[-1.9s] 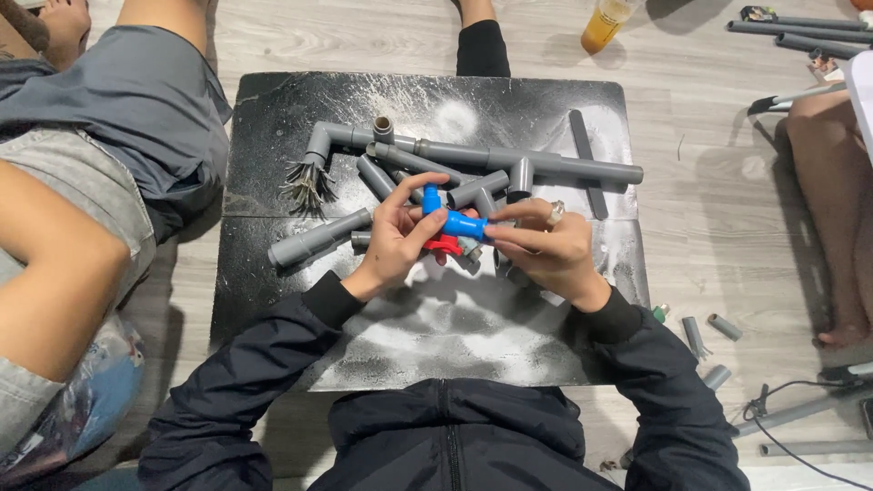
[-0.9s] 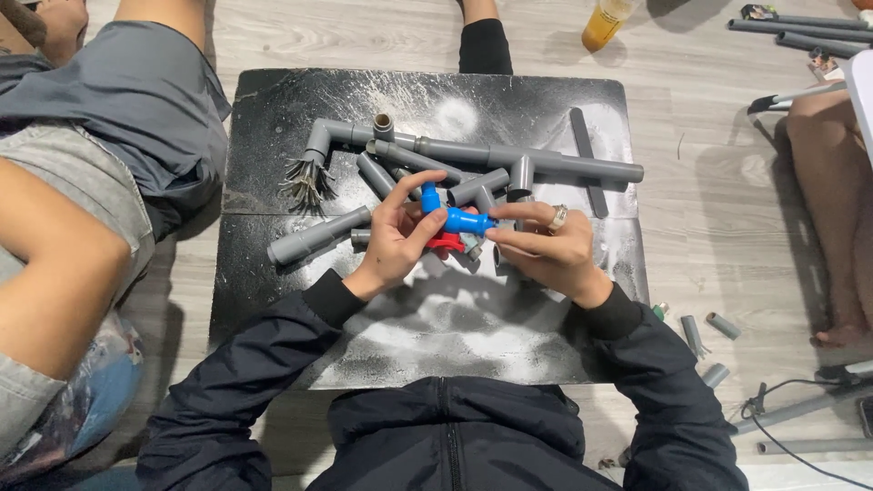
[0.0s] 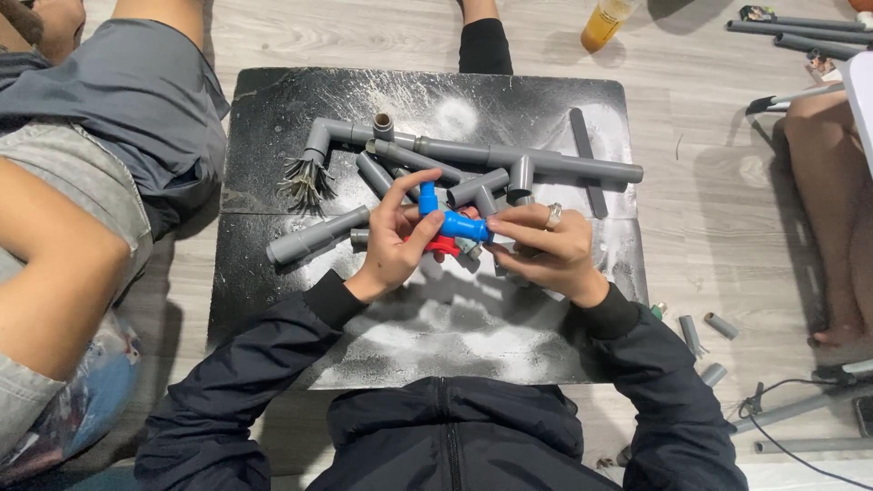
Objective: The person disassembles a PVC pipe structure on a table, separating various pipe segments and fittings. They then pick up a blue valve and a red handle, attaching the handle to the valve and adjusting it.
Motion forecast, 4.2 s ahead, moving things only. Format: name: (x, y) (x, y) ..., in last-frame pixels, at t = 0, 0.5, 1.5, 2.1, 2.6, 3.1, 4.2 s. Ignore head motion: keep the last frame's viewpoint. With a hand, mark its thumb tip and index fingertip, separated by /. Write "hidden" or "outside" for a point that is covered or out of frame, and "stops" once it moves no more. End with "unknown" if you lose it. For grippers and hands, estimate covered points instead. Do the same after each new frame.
left hand: (439, 211)/(440, 167) (444, 219)/(435, 173) (439, 214)/(432, 169) (455, 232)/(456, 213) (457, 232)/(460, 220) (458, 234)/(461, 219) (459, 241)/(464, 226)
right hand: (492, 240)/(490, 225) (488, 241)/(488, 213) (491, 230)/(488, 214) (494, 226)/(492, 205) (503, 232)/(507, 187) (497, 237)/(499, 204) (521, 222)/(503, 216)

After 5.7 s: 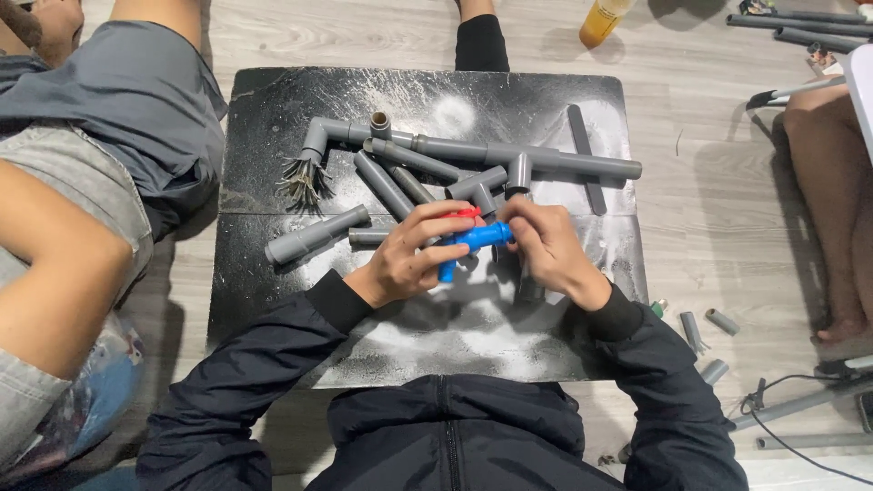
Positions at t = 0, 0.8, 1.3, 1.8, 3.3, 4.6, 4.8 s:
right hand: (514, 212)/(499, 226) (511, 204)/(512, 238) (514, 214)/(500, 221) (510, 217)/(496, 224) (513, 213)/(514, 256) (511, 214)/(508, 246) (514, 214)/(500, 219)

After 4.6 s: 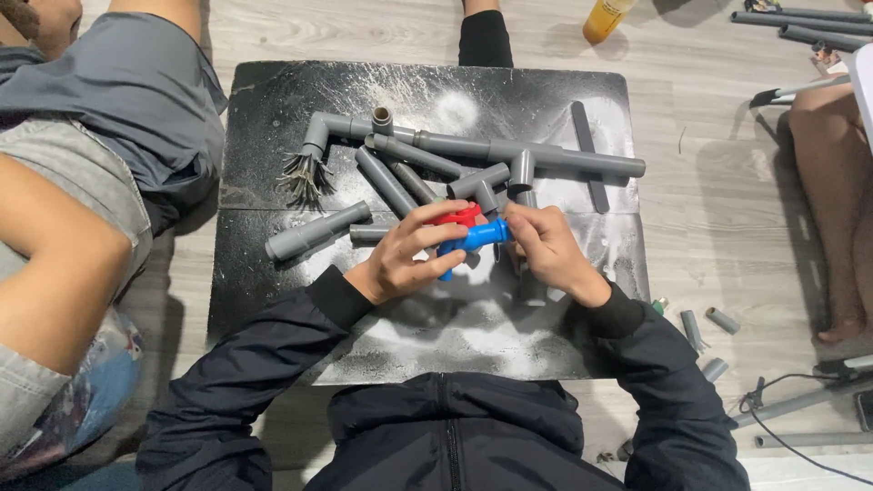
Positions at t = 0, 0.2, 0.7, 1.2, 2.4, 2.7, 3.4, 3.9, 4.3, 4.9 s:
right hand: (512, 212)/(509, 244) (515, 212)/(501, 217) (512, 218)/(499, 218) (517, 215)/(500, 233) (506, 217)/(498, 220) (504, 227)/(498, 209) (501, 237)/(501, 209) (497, 247)/(500, 212) (506, 232)/(500, 232) (505, 237)/(498, 215)

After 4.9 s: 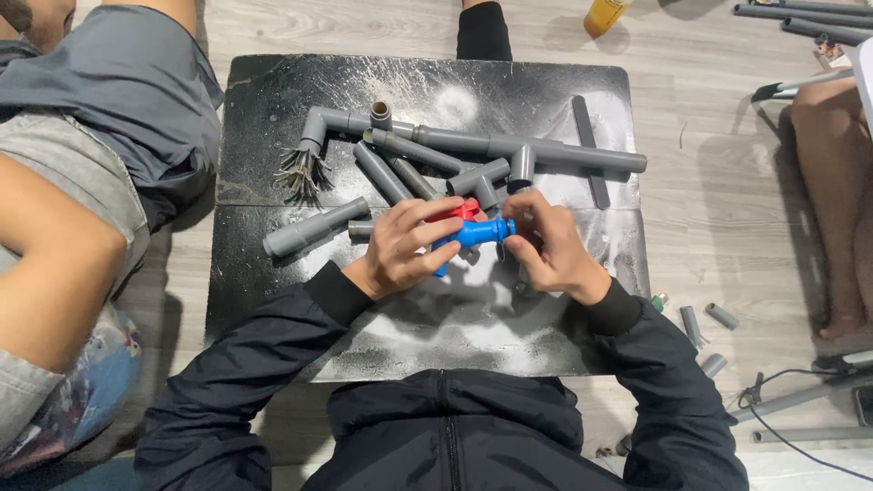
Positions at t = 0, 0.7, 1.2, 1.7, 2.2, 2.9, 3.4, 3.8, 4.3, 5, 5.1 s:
right hand: (506, 234)/(500, 211) (505, 231)/(500, 206) (509, 221)/(500, 224) (515, 204)/(517, 234) (513, 213)/(503, 220) (506, 222)/(504, 237) (507, 214)/(509, 239) (506, 216)/(496, 222) (506, 218)/(499, 230) (509, 215)/(512, 246) (502, 229)/(503, 220)

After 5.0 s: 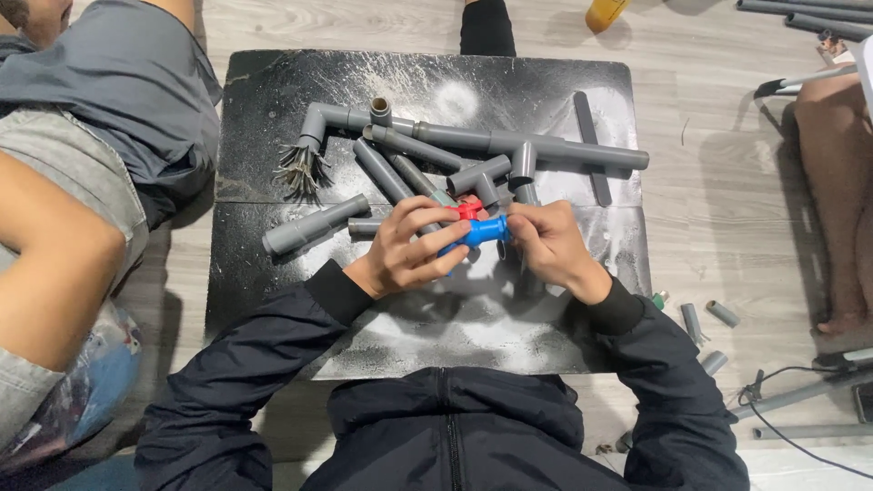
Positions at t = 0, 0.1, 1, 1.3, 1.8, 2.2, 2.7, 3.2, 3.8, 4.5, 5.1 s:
blue plastic tap valve with red handle: (471, 230) (467, 224) (467, 224) (472, 223) (469, 209) (476, 215) (470, 221) (481, 220) (472, 207) (473, 207) (471, 216)
left hand: (456, 254)/(468, 247) (454, 245)/(466, 238) (451, 253)/(465, 238) (466, 241)/(474, 243) (460, 209)/(456, 191) (440, 207)/(452, 197) (464, 227)/(453, 206) (437, 206)/(440, 198) (458, 214)/(460, 197) (463, 217)/(456, 197) (457, 218)/(456, 206)
right hand: (512, 213)/(514, 244) (504, 227)/(505, 218) (506, 227)/(497, 217) (518, 210)/(505, 228) (502, 223)/(501, 216) (530, 200)/(511, 225) (511, 214)/(508, 219) (530, 204)/(524, 226) (508, 226)/(515, 192) (511, 221)/(517, 189) (514, 222)/(513, 200)

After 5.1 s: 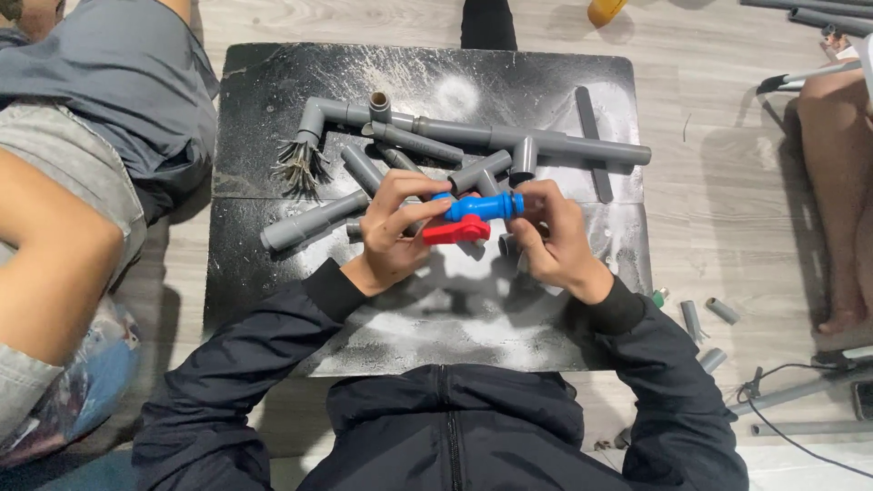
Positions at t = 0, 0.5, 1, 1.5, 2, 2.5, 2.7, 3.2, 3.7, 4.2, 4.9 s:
blue plastic tap valve with red handle: (471, 211) (471, 221) (474, 222) (469, 203) (470, 213) (475, 219) (496, 204) (476, 206) (478, 206) (469, 201) (467, 200)
left hand: (457, 213)/(456, 201) (449, 211)/(457, 196) (445, 219)/(461, 225) (455, 217)/(440, 169) (465, 223)/(445, 191) (449, 214)/(457, 212) (425, 200)/(435, 189) (458, 212)/(457, 199) (443, 212)/(456, 195) (459, 206)/(443, 146) (455, 205)/(445, 159)
right hand: (513, 217)/(513, 196) (501, 240)/(505, 216) (525, 205)/(509, 225) (508, 213)/(503, 204) (516, 206)/(497, 225) (524, 200)/(511, 229) (547, 201)/(521, 213) (516, 211)/(509, 214) (528, 192)/(511, 220) (495, 220)/(505, 189) (505, 213)/(511, 181)

